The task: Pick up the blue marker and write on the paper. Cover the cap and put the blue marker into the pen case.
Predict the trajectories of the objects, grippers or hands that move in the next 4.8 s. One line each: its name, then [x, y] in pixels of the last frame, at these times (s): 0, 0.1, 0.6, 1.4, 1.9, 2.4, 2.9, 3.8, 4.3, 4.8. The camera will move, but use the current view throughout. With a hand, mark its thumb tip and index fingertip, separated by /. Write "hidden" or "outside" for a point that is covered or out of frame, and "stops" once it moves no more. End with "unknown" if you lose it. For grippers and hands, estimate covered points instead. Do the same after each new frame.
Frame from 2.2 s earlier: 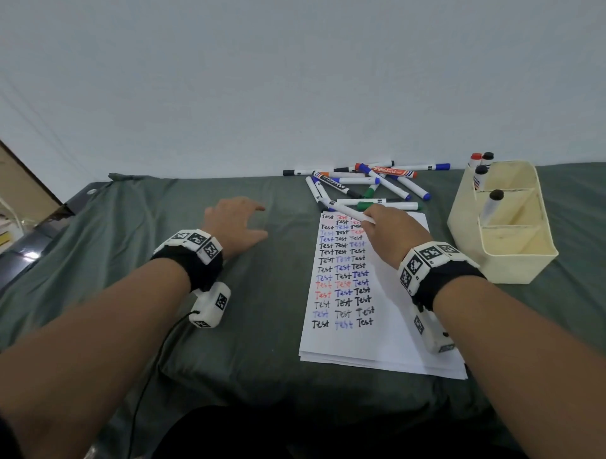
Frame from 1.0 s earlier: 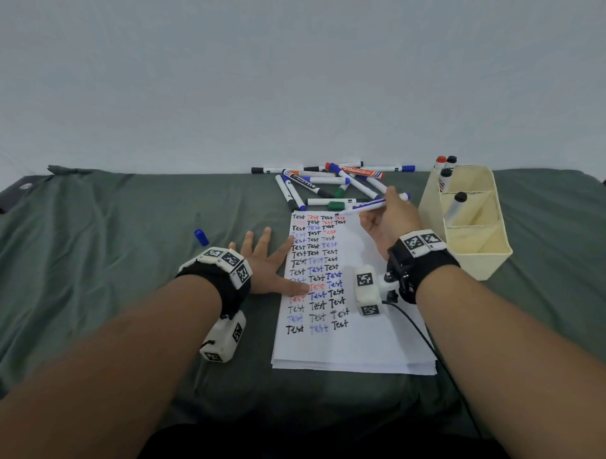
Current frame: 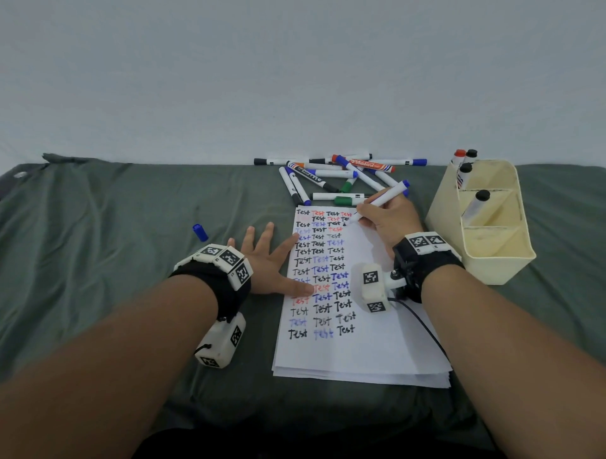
blue marker: [383, 199] [383, 199] [386, 199] [390, 198] [392, 199] [388, 198] [358, 227] [351, 229] [346, 227] [343, 230]
blue marker cap: [200, 232] [200, 232] [200, 232] [200, 232] [200, 232] [200, 232] [200, 232] [239, 227] [294, 223] [303, 228]
left hand: [315, 293]/[297, 234] [315, 292]/[297, 234] [315, 292]/[297, 233] [315, 293]/[297, 233] [315, 293]/[297, 234] [314, 292]/[297, 234] [308, 282]/[294, 234] [236, 221]/[239, 226] [287, 213]/[288, 222] [298, 215]/[298, 226]
right hand: [358, 206]/[363, 205] [359, 204]/[363, 204] [363, 204]/[366, 205] [368, 206]/[370, 207] [370, 205]/[372, 207] [357, 203]/[363, 201] [357, 226]/[349, 226] [347, 234]/[349, 225] [350, 233]/[350, 223] [345, 234]/[345, 224]

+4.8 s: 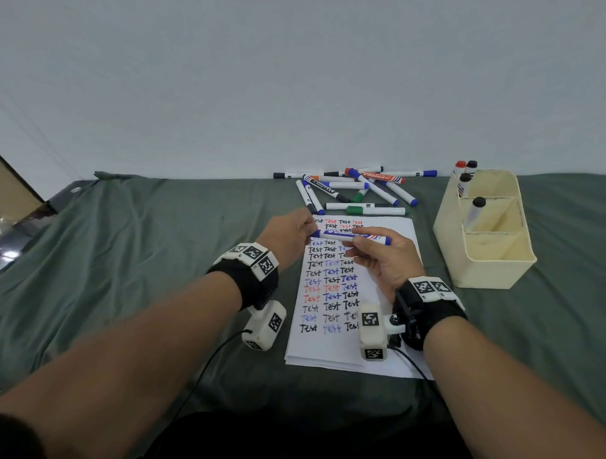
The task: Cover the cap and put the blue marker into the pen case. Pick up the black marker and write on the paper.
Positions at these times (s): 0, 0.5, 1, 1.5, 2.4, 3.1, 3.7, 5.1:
blue marker: [353, 237] [363, 232] [360, 219] [508, 103] [472, 180] stops
blue marker cap: [315, 234] [327, 231] [329, 230] [479, 150] hidden hidden hidden hidden
black marker: [305, 196] [305, 196] [305, 196] [305, 196] [305, 196] [305, 196] [300, 186] [354, 232]
left hand: [310, 222]/[311, 232] [335, 268]/[316, 228] [334, 276]/[313, 235] [336, 276]/[313, 236] [335, 277]/[314, 235] [328, 227]/[310, 211] [298, 209]/[298, 209] [294, 223]/[292, 208]
right hand: [353, 239]/[353, 229] [367, 232]/[373, 230] [362, 213]/[371, 198] [518, 85]/[533, 27] [365, 190]/[366, 168] [347, 267]/[372, 232] [349, 265]/[372, 232] [352, 237]/[368, 246]

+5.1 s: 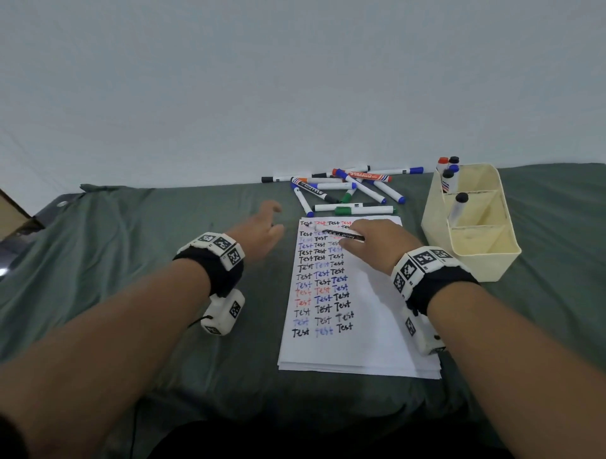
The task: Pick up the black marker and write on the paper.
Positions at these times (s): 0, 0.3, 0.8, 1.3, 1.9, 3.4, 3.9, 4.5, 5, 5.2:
black marker: [342, 233] [345, 221] [347, 219] [359, 210] [384, 203] [380, 214] [385, 214] [387, 214] [387, 214] [393, 210]
left hand: [283, 227]/[280, 212] [214, 240]/[220, 234] [224, 234]/[223, 221] [327, 287]/[313, 240] stops
right hand: [341, 238]/[357, 246] [354, 226]/[353, 225] [355, 225]/[353, 221] [362, 235]/[344, 203] [360, 213]/[367, 204] [361, 222]/[360, 219] [364, 222]/[366, 221] [368, 222]/[368, 222] [370, 221]/[370, 222] [371, 214]/[370, 213]

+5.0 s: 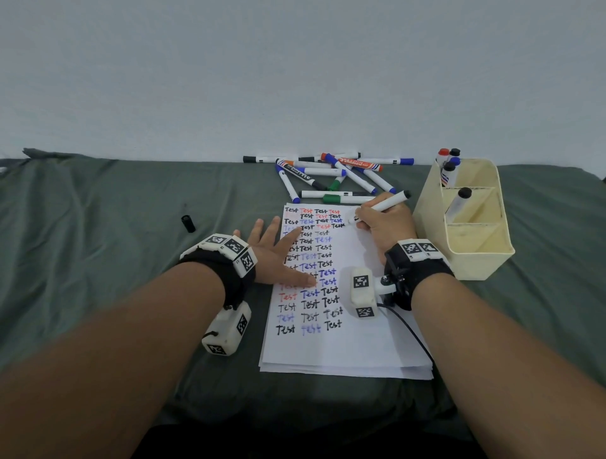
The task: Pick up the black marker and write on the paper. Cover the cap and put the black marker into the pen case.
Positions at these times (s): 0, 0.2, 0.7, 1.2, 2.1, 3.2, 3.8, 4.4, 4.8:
black marker: [383, 205] [391, 201] [365, 226] [351, 228] [346, 228] [346, 227] [349, 226] [424, 105] [505, 117]
black marker cap: [187, 223] [187, 223] [187, 223] [202, 222] [229, 219] [307, 222] [314, 224] [382, 141] [469, 158]
left hand: [317, 283]/[299, 228] [315, 283]/[298, 229] [315, 282]/[299, 229] [197, 217]/[195, 205] [226, 211]/[225, 212] [299, 210]/[297, 218] [313, 277]/[287, 223] stops
right hand: [360, 212]/[361, 212] [363, 204]/[363, 203] [361, 220]/[354, 223] [345, 232]/[352, 224] [347, 231]/[347, 223] [348, 229]/[348, 221] [352, 229]/[364, 224] [431, 100]/[475, 37] [523, 99]/[538, 61]

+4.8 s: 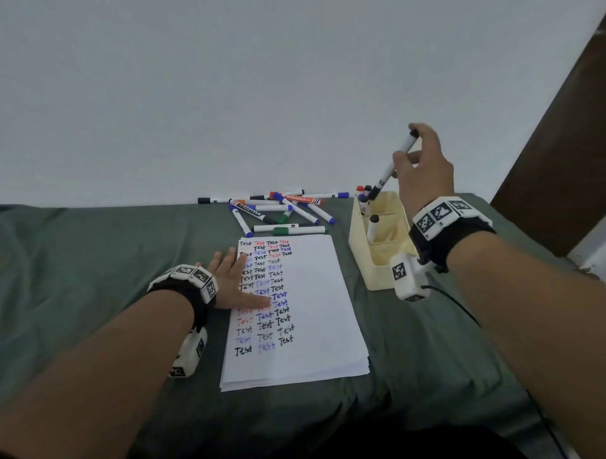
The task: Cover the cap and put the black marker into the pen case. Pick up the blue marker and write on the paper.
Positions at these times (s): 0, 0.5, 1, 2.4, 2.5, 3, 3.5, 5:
black marker: [394, 164] [374, 205] stops
blue marker: [241, 221] [241, 221] [241, 221] [228, 234] [229, 228] [278, 254] [269, 258] [284, 232]
left hand: [270, 300]/[243, 255] [270, 300]/[244, 255] [270, 301]/[244, 255] [226, 234]/[223, 225] [228, 229]/[224, 223] [270, 258]/[263, 254] [253, 267]/[248, 251] [258, 303]/[242, 260]
right hand: [403, 151]/[407, 127] [383, 181]/[387, 167] [286, 256]/[294, 226] [282, 283]/[295, 252] [283, 280]/[296, 250] [282, 258]/[283, 257] [282, 261]/[283, 258] [299, 244]/[285, 234]

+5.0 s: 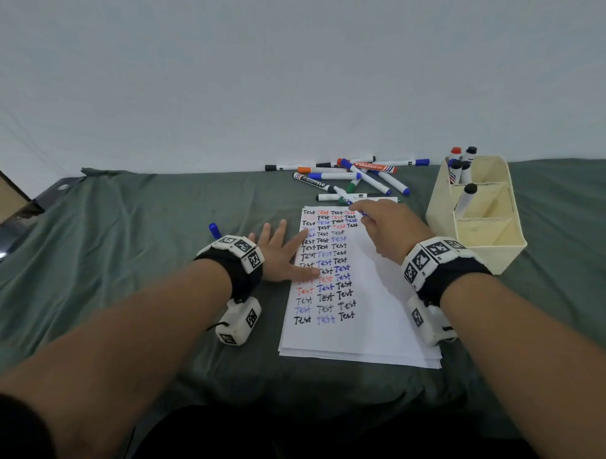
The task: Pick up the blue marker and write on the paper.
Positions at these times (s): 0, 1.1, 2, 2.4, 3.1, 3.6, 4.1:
blue marker: [350, 202] [390, 210] [388, 211] [390, 210] [392, 211] [396, 210] [397, 207]
right hand: [366, 215]/[351, 204] [365, 214]/[371, 213] [363, 216]/[369, 215] [367, 216]/[370, 216] [370, 219]/[375, 217] [372, 218]/[376, 216] [368, 207]/[373, 206]

